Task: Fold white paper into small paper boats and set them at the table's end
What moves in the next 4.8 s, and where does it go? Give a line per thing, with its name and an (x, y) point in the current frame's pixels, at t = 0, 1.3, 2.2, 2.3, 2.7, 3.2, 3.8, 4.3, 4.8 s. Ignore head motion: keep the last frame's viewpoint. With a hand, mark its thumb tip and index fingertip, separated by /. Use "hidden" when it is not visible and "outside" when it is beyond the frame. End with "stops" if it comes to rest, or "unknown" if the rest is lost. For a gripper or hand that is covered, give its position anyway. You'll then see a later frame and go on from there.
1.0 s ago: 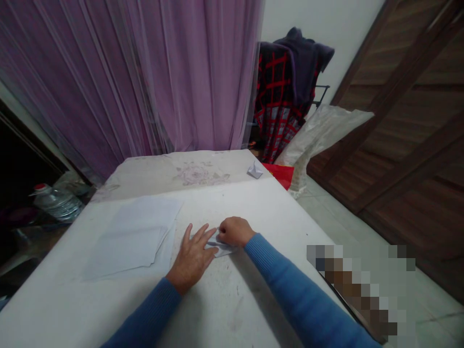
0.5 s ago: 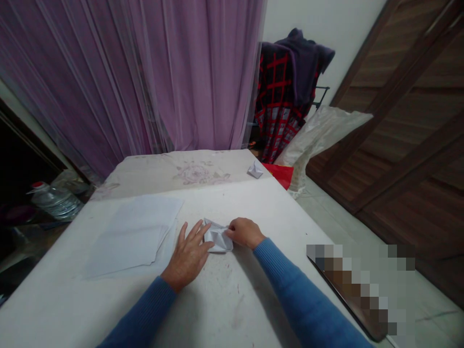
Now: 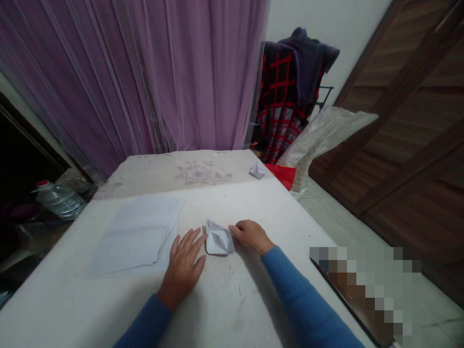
white paper boat: (219, 239) (238, 213) (244, 218) stops
left hand: (200, 255)/(207, 239) (150, 287)/(152, 289) (156, 262)/(159, 264) (156, 262)/(159, 264) (156, 263)/(160, 263) (156, 262)/(160, 262) (158, 257)/(162, 259) stops
right hand: (230, 226)/(234, 236) (245, 230)/(242, 227) (249, 237)/(245, 232) (249, 237)/(244, 231) (249, 237)/(245, 232) (248, 234)/(247, 235) (250, 233)/(249, 234) (249, 234)/(249, 238) (255, 204)/(250, 197)

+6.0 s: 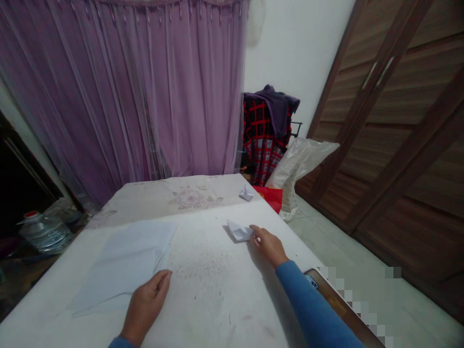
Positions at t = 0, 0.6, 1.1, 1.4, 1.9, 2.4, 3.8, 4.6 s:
white paper boat: (239, 232) (239, 225) (236, 200) (233, 192) (232, 189) (234, 193) (236, 194) (239, 189)
white paper boat: (246, 194) (246, 194) (246, 194) (246, 194) (246, 192) (246, 191) (248, 184) (248, 184)
left hand: (168, 277)/(171, 276) (195, 249)/(197, 252) (199, 231)/(202, 235) (199, 223)/(202, 227) stops
right hand: (255, 239)/(251, 228) (250, 232)/(249, 234) (244, 207)/(244, 209) (239, 194)/(240, 197) (238, 193)/(239, 195) (246, 195)/(249, 191) (241, 197)/(241, 197) (244, 193)/(245, 195)

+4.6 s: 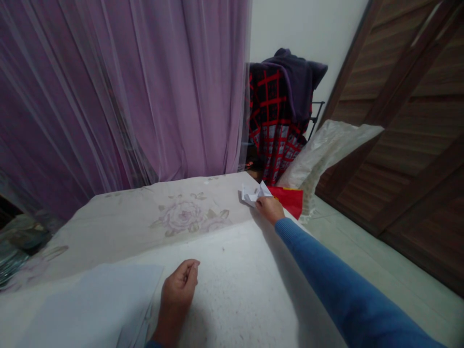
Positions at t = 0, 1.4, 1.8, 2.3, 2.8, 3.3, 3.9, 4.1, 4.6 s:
white paper sheet: (94, 311) (94, 311) (94, 311) (94, 311) (94, 311) (103, 304) (105, 309) (106, 308) (103, 312)
left hand: (197, 265)/(199, 269) (197, 265)/(199, 269) (197, 265)/(199, 268) (196, 273)/(201, 275) (192, 345)/outside outside outside outside outside
right hand: (258, 203)/(258, 205) (272, 198)/(272, 200) (277, 200)/(274, 194) (265, 258)/(258, 245) (261, 336)/(249, 320) outside/(252, 338) outside/(252, 337) stops

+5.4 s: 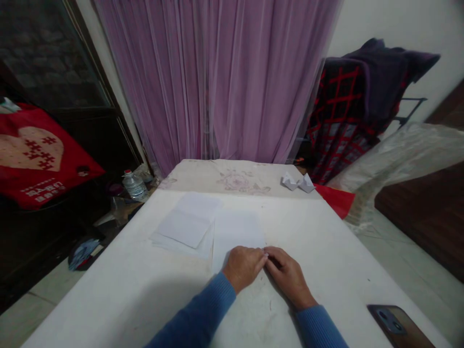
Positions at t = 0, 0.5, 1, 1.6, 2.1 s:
white paper sheet: (238, 235) (249, 237) (250, 239) (255, 239) (256, 257)
left hand: (265, 258)/(260, 259) (241, 263)/(247, 255) (233, 256)/(239, 255) (242, 230)/(243, 231) (241, 246)/(240, 233)
right hand: (266, 257)/(261, 253) (282, 262)/(277, 260) (280, 266)/(271, 255) (280, 242)/(277, 248) (285, 247)/(282, 256)

